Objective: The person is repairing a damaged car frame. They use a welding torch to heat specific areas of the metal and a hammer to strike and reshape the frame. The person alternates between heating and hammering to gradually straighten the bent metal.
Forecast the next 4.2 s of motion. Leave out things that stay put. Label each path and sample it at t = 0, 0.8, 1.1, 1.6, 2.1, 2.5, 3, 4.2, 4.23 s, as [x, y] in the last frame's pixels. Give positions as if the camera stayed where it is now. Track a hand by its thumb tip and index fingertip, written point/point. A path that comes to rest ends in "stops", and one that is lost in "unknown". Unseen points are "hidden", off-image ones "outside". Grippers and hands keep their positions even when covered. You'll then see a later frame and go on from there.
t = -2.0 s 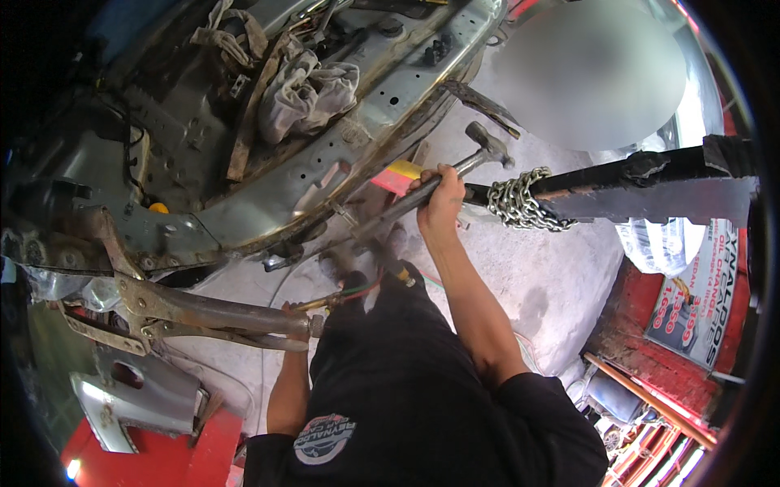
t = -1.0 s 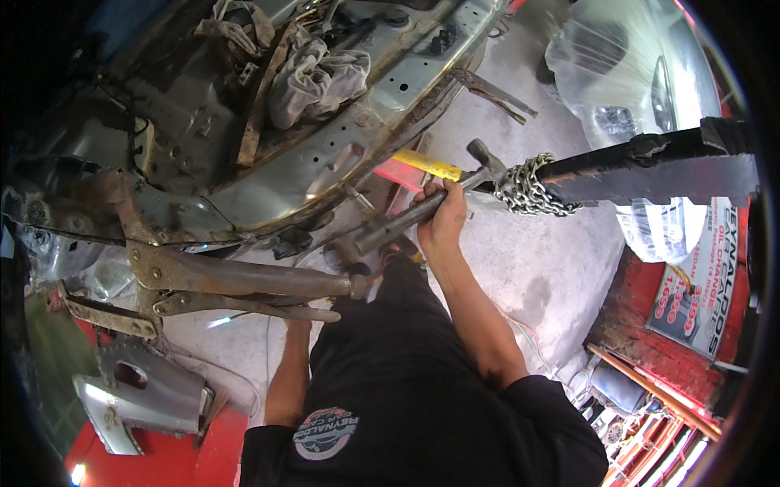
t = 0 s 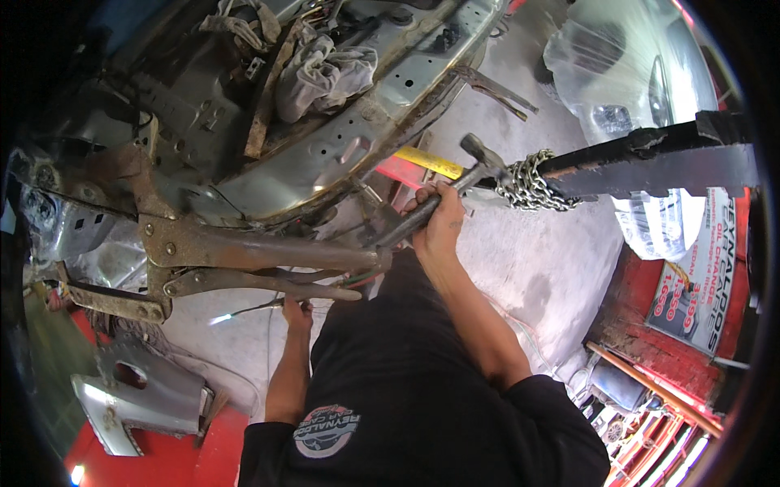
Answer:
large hammer with long dark handle: [429, 207] [412, 194] [434, 207] [415, 195] [447, 194] [469, 152] [382, 153] [336, 163] [326, 159]
brass welding torch: [295, 300] [299, 301] [300, 299] [301, 300] [305, 301] [322, 301] [334, 303] [340, 309] [341, 312]
left hand: [288, 289]/[294, 290] [288, 292]/[295, 293] [288, 292]/[295, 294] [289, 293]/[295, 295] [294, 294]/[301, 296] [308, 295]/[316, 297] [318, 301]/[326, 301] [329, 304]/[338, 303] [330, 307]/[339, 306]
right hand: [439, 181]/[428, 189] [415, 173]/[408, 181] [441, 187]/[430, 191] [425, 176]/[418, 183] [451, 179]/[450, 179] [467, 140]/[466, 140] [394, 145]/[403, 136] [355, 169]/[349, 142] [345, 167]/[339, 140]

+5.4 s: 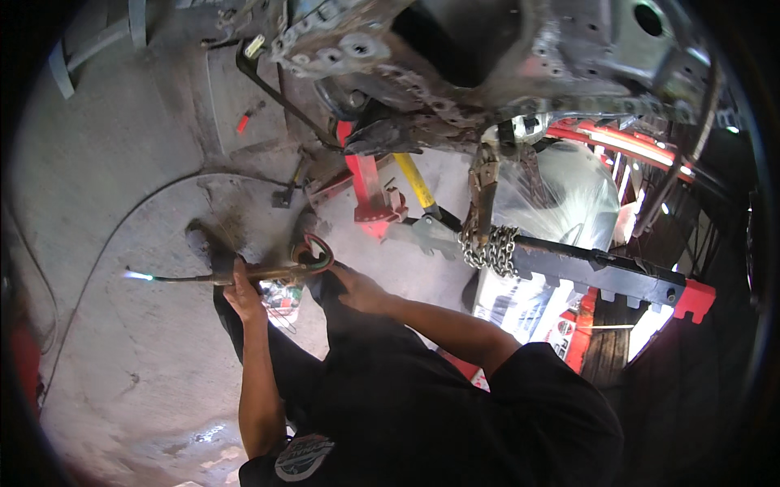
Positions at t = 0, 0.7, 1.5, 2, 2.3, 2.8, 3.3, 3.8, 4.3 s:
brass welding torch: [238, 276] [268, 275] [278, 285] [370, 311] [421, 288] [450, 277] [442, 282] [442, 267] [459, 239]
left hand: [235, 260]/[253, 271] [273, 263]/[285, 273] [311, 288]/[307, 284] [407, 326]/[396, 311] [458, 312]/[447, 301] [469, 286]/[453, 277] [352, 323]/[359, 292] [370, 318]/[381, 304] [389, 276]/[391, 255]
right hand: [342, 299]/[330, 264] [327, 297]/[311, 268] [338, 308]/[330, 284] [389, 328]/[387, 311] [416, 321]/[416, 305] [435, 316]/[435, 306] [429, 328]/[426, 319] [433, 318]/[431, 310] [453, 273]/[447, 267]

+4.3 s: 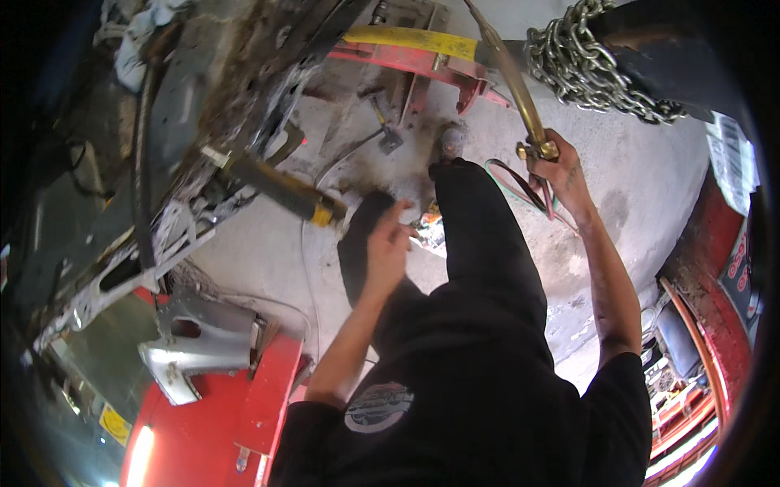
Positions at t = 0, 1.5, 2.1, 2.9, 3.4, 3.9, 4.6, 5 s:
brass welding torch: [518, 91] [436, 64] [395, 76] [360, 71] [372, 49] [358, 60] [354, 57] [344, 68]
thin copper filler rod: hidden [365, 125] [380, 142] [367, 130] [372, 123] stops
left hand: [409, 232]/[405, 201] [372, 155]/[373, 145] [388, 155]/[382, 143] [364, 133]/[360, 122] [365, 134]/[363, 125] stops
right hand: [535, 164]/[531, 151] [437, 134]/[438, 117] [428, 141]/[423, 119] [399, 131]/[394, 102] [398, 115]/[395, 88] [393, 118]/[387, 92] [391, 118]/[386, 91] [389, 125]/[383, 97]

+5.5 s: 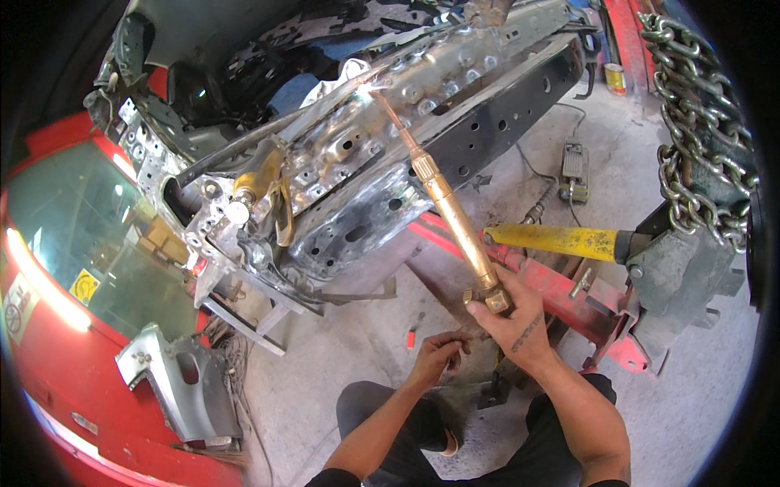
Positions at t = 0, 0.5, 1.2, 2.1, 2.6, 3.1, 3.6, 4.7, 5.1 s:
brass welding torch: [445, 201] [450, 210] [457, 322] [447, 319] [447, 313] [424, 263] [431, 221] [420, 215] [422, 217]
small hammer with yellow handle: [496, 362] [496, 362] [496, 362] [499, 363] [505, 353] [518, 329] [529, 315] stops
thin copper filler rod: [472, 337] hidden hidden hidden hidden [462, 203] [455, 171] [440, 171] [443, 165]
left hand: [458, 345]/[469, 337] [451, 293]/[466, 292] [460, 330]/[472, 330] [454, 358]/[454, 345] [456, 359]/[460, 341] [440, 291]/[442, 287] [447, 240]/[448, 246] [438, 240]/[442, 242] [438, 242]/[442, 243]
right hand: [476, 308]/[482, 265] [476, 323]/[487, 279] [484, 409]/[487, 359] [489, 393]/[492, 390] [472, 356]/[475, 359] [521, 372]/[516, 341] [523, 363]/[523, 349] [525, 345]/[526, 348] [523, 348]/[523, 346]

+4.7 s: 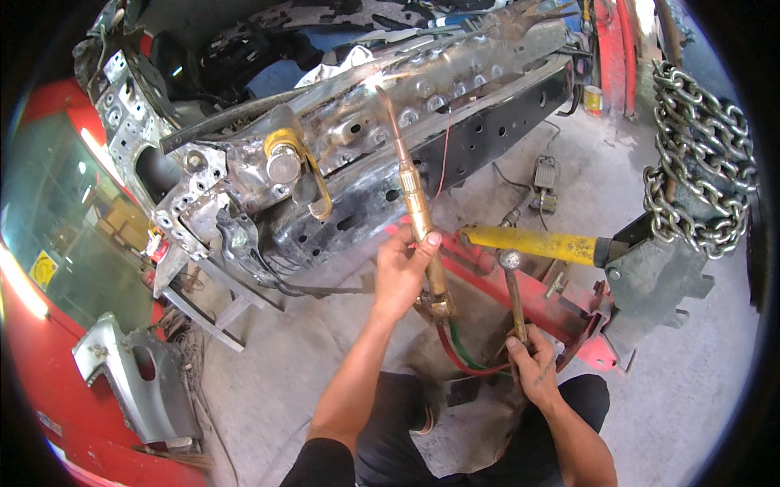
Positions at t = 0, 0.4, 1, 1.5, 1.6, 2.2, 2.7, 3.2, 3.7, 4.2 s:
brass welding torch: [418, 209] [419, 211] [425, 201] [412, 209] [411, 209] [420, 213] [437, 247] [466, 270] [486, 285] [490, 286]
small hammer with yellow handle: [516, 304] [517, 310] [510, 314] [513, 309] [514, 309] [513, 298] [470, 191] [397, 150] [415, 155] [419, 142]
left hand: [437, 235]/[436, 238] [436, 237]/[436, 239] [441, 227]/[442, 231] [433, 235]/[431, 238] [431, 235]/[429, 237] [437, 236]/[434, 237] [453, 274]/[446, 258] [461, 313]/[453, 300] [466, 324]/[465, 311] [471, 324]/[469, 311]
right hand: [513, 340]/[512, 344] [510, 344]/[509, 342] [504, 345]/[503, 346] [508, 343]/[506, 343] [508, 342]/[506, 340] [506, 332]/[507, 316] [430, 240]/[432, 227] [389, 186]/[398, 188] [392, 187]/[400, 192] [403, 177]/[408, 184]

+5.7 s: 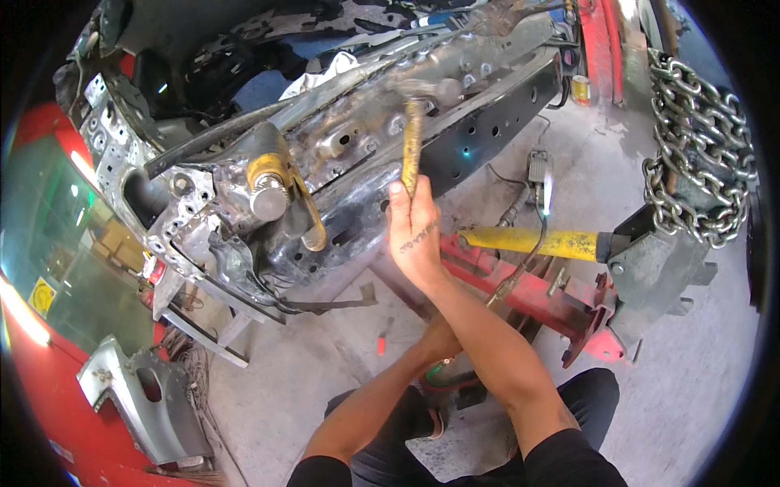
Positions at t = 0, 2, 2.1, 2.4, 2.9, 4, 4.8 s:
brass welding torch: [502, 290] [523, 281] [525, 278] [522, 277] [525, 276] [497, 312] [495, 314]
small hammer with yellow handle: [412, 146] [468, 115] [479, 115] [451, 101] [445, 107] [477, 90] [480, 82]
left hand: [482, 334]/[478, 318] [490, 324]/[491, 312] [490, 328]/[492, 316] [489, 324]/[490, 313] [490, 324]/[494, 310] [492, 328]/[491, 312] [495, 328]/[486, 321]
right hand: [396, 184]/[399, 193] [447, 140]/[448, 154] [456, 141]/[454, 154] [435, 124]/[438, 135] [428, 131]/[434, 143] [463, 109]/[461, 126] [466, 104]/[469, 118]

